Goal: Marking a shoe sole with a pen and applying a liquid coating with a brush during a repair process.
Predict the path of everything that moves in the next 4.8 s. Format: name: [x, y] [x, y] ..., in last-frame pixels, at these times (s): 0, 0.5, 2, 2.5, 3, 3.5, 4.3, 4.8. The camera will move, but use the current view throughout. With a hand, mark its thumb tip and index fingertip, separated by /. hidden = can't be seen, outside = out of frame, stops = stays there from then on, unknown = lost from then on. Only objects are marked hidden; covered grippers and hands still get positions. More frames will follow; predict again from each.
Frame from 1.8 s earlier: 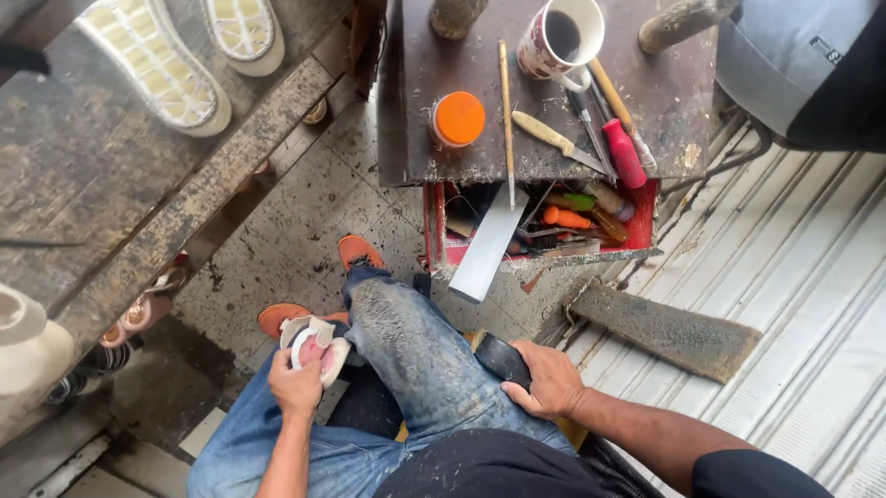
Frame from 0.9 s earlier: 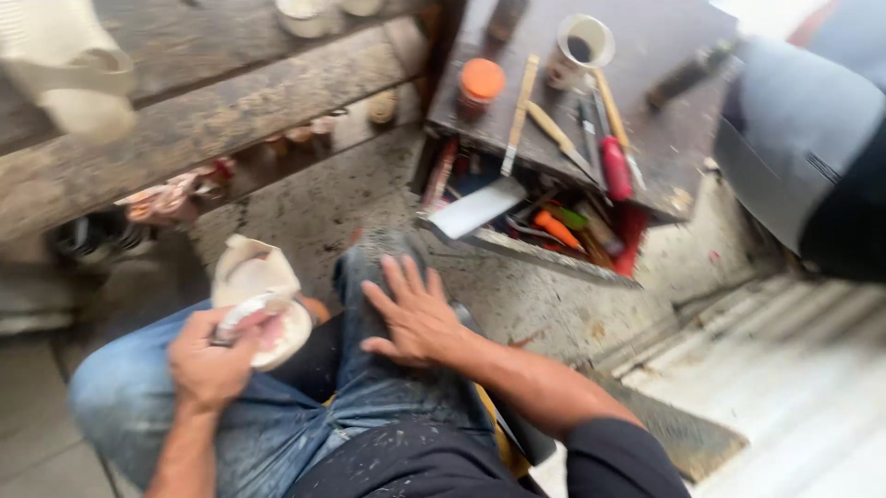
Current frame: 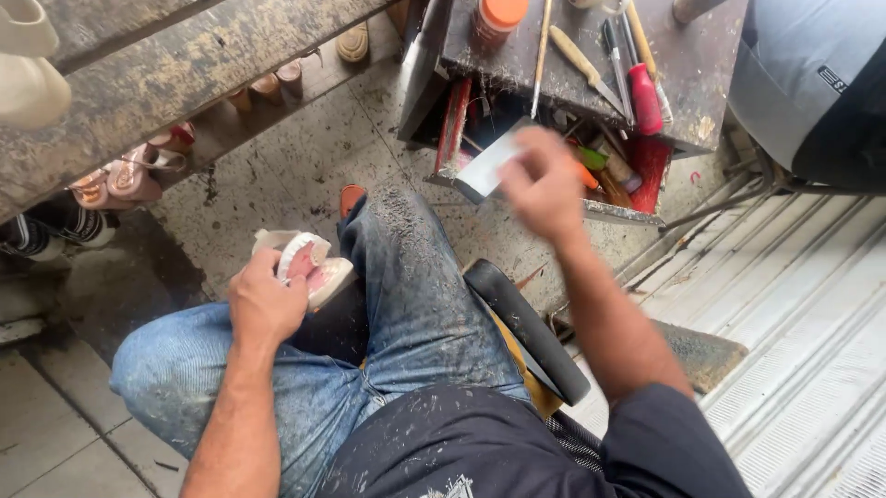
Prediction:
beige sandal with peeling sole: [305, 267] [321, 267] [318, 278] [316, 275] [313, 276] [318, 283] [314, 278] [306, 288]
white and red patterned coffee mug: outside outside hidden [700, 480] [744, 208] [767, 66] [594, 5] hidden
left hand: [296, 276]/[285, 264] [322, 252]/[302, 262] [309, 271]/[297, 269] [313, 262]/[292, 272] [313, 259]/[287, 269] [317, 269]/[295, 283] [309, 270]/[295, 272] [296, 300]/[288, 278]
right hand: [505, 163]/[513, 138] outside/[612, 2] unknown

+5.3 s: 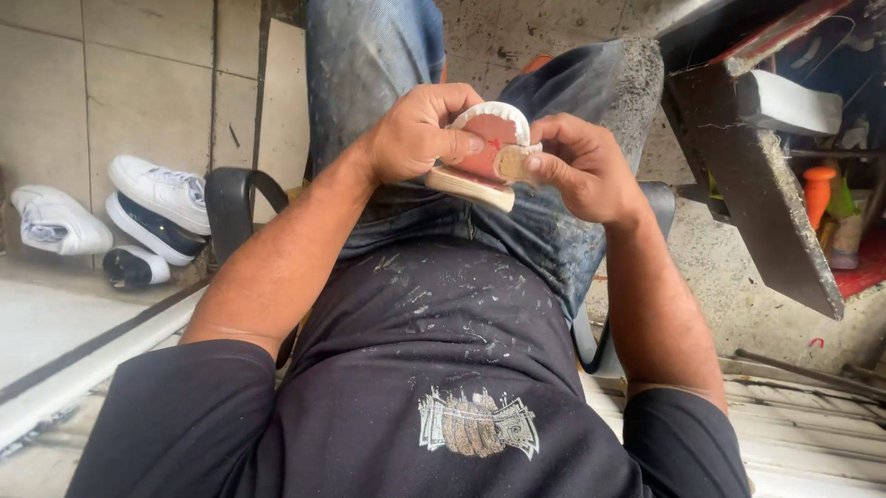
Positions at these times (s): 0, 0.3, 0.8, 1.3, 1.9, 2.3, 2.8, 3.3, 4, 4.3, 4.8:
beige sandal with peeling sole: [482, 152] [467, 172] [460, 197] [467, 201] [467, 205] [470, 202] [472, 194] [473, 192] [472, 194] [485, 201] [524, 196]
left hand: [482, 146]/[486, 128] [500, 139]/[494, 136] [501, 140]/[487, 141] [500, 139]/[489, 139] [504, 158]/[494, 161] [506, 159]/[499, 142] [489, 173]/[501, 133] [481, 165]/[499, 132] [485, 171]/[501, 134] [470, 157]/[501, 131] [504, 186]/[496, 175]
right hand: [527, 162]/[521, 147] [500, 165]/[507, 158] [488, 194]/[496, 181] [506, 205]/[508, 203] [498, 232]/[502, 231] [513, 189]/[515, 192] [503, 209]/[535, 165] [516, 189]/[533, 187] [524, 161]/[553, 151] [501, 164]/[514, 154] [532, 164]/[540, 148]

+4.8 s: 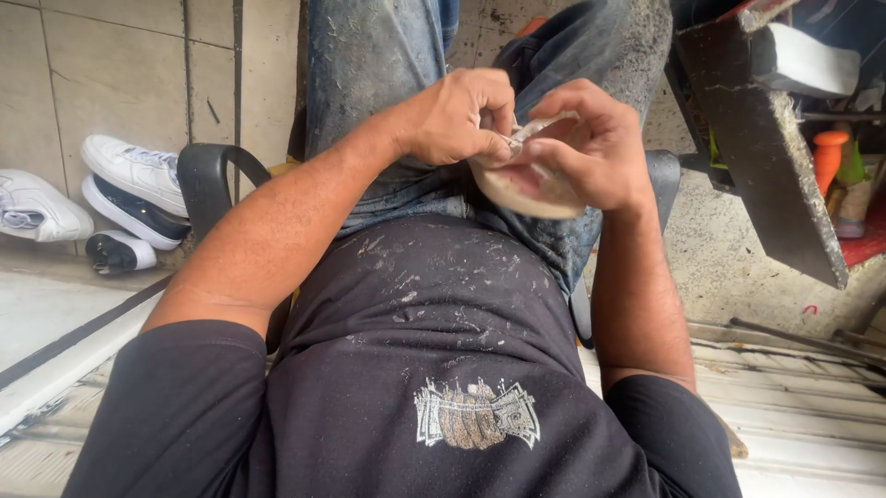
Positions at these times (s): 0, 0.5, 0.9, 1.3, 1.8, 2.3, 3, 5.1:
beige sandal with peeling sole: [526, 169] [529, 154] [513, 152] [509, 155] [510, 149] [520, 151] [547, 143] [605, 118]
left hand: [505, 158]/[496, 146] [502, 133]/[488, 151] [510, 106]/[499, 107] [498, 92]/[499, 91] [495, 94]/[497, 95] [501, 132]/[502, 84] [536, 234]/[569, 191] outside
right hand: [534, 133]/[543, 115] [542, 82]/[549, 88] [518, 115]/[536, 113] [491, 131]/[505, 113] [506, 133]/[543, 104] [528, 144]/[576, 93] outside outside

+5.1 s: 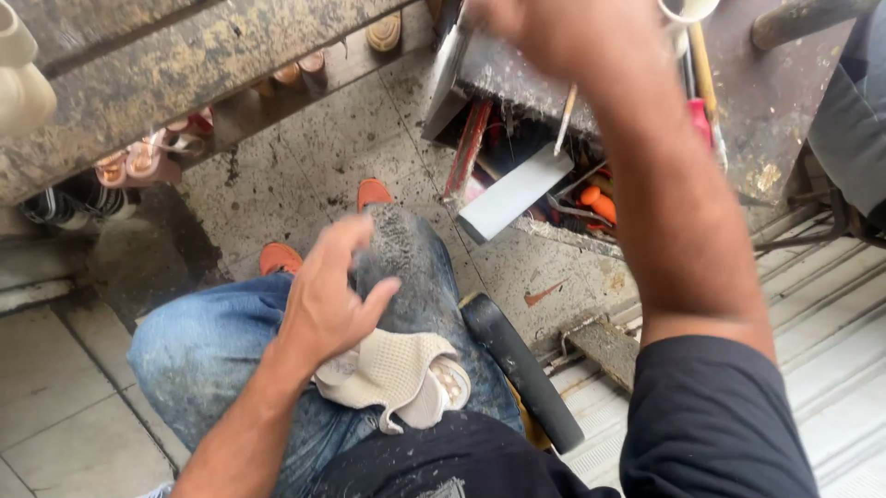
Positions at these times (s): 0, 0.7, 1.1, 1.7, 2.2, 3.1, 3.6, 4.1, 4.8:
beige sandal with peeling sole: [395, 373] [395, 373] [395, 373] [395, 373] [395, 373] [395, 373] [385, 379] [386, 375] [355, 353]
crusty glue bottle: hidden [445, 364] [442, 298] [430, 185] [492, 49] [512, 65] stops
long wooden brush with wide metal ferrule: [706, 80] [706, 80] [706, 80] [706, 80] [706, 80] [842, 254] [719, 322] [512, 443] [443, 364]
left hand: [401, 275]/[374, 224] [428, 397]/[446, 368] [434, 330]/[451, 300] [448, 227]/[436, 176] [505, 79]/[482, 18] [477, 213]/[470, 180] [437, 382]/[457, 364] [395, 346]/[387, 343] [295, 322]/[307, 296]
right hand: outside/[518, 16] [469, 412]/[436, 349] [478, 333]/[457, 289] [516, 57]/[544, 24] [735, 130]/[738, 124] [755, 243]/[799, 240] [618, 296]/[609, 296] [438, 425]/[447, 358] [378, 365]/[408, 313]

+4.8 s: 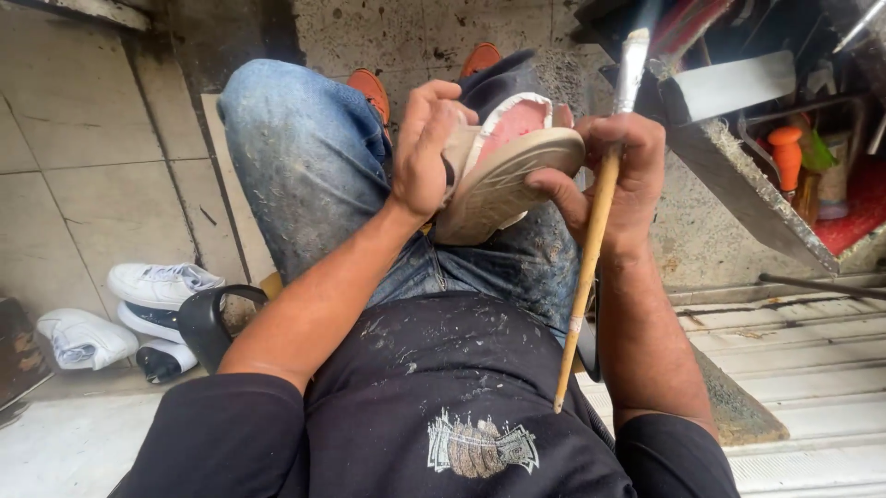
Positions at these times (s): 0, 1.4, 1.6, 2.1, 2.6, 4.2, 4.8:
beige sandal with peeling sole: [505, 166] [444, 195] [338, 285] [312, 265] [331, 255] [344, 271] [343, 285]
crusty glue bottle: outside outside outside [468, 133] [436, 163] stops
long wooden brush with wide metal ferrule: [599, 214] hidden hidden [390, 113] [627, 231] [514, 424] [448, 308]
left hand: [446, 108]/[456, 93] [427, 197]/[429, 185] [312, 281]/[304, 270] [305, 268]/[290, 280] [317, 258]/[281, 239] [337, 274]/[289, 240] [349, 268]/[297, 250]
right hand: [533, 184]/[600, 137] outside outside [471, 145]/[467, 109] [585, 160]/[565, 163] [514, 308]/[528, 309] [379, 247]/[382, 256]

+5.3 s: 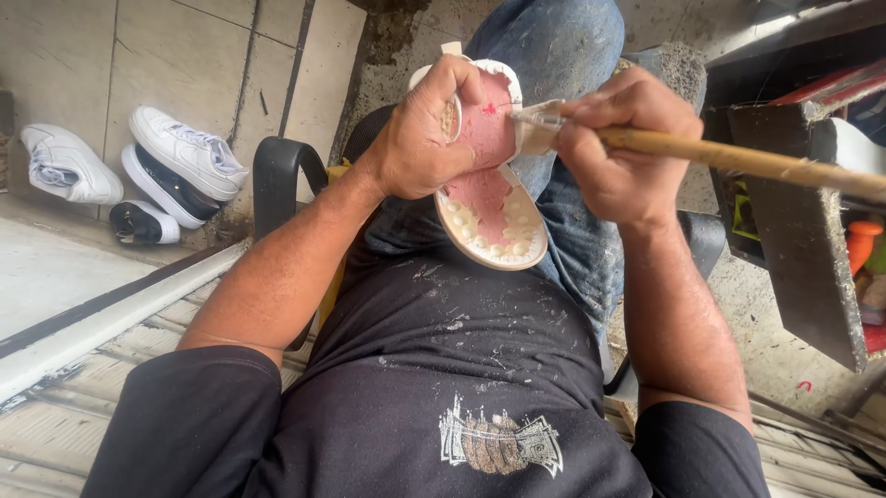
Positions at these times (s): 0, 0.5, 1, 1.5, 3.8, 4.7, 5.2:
beige sandal with peeling sole: [487, 163] [489, 160] [491, 157] [494, 155] [522, 124] stops
long wooden brush with wide metal ferrule: [699, 152] [699, 155] [701, 163] [698, 222] [765, 266] [626, 306] [639, 305]
left hand: [506, 152]/[468, 107] [506, 155]/[468, 103] [490, 149]/[466, 100] [490, 144]/[464, 94] [497, 157]/[486, 114] [500, 164]/[477, 133] [501, 160]/[476, 129]
right hand: [576, 121]/[581, 134] [573, 124]/[580, 147] [571, 133]/[578, 153] [558, 154]/[564, 177] [699, 199]/[715, 212] [555, 175]/[556, 189] [570, 183]/[569, 199]

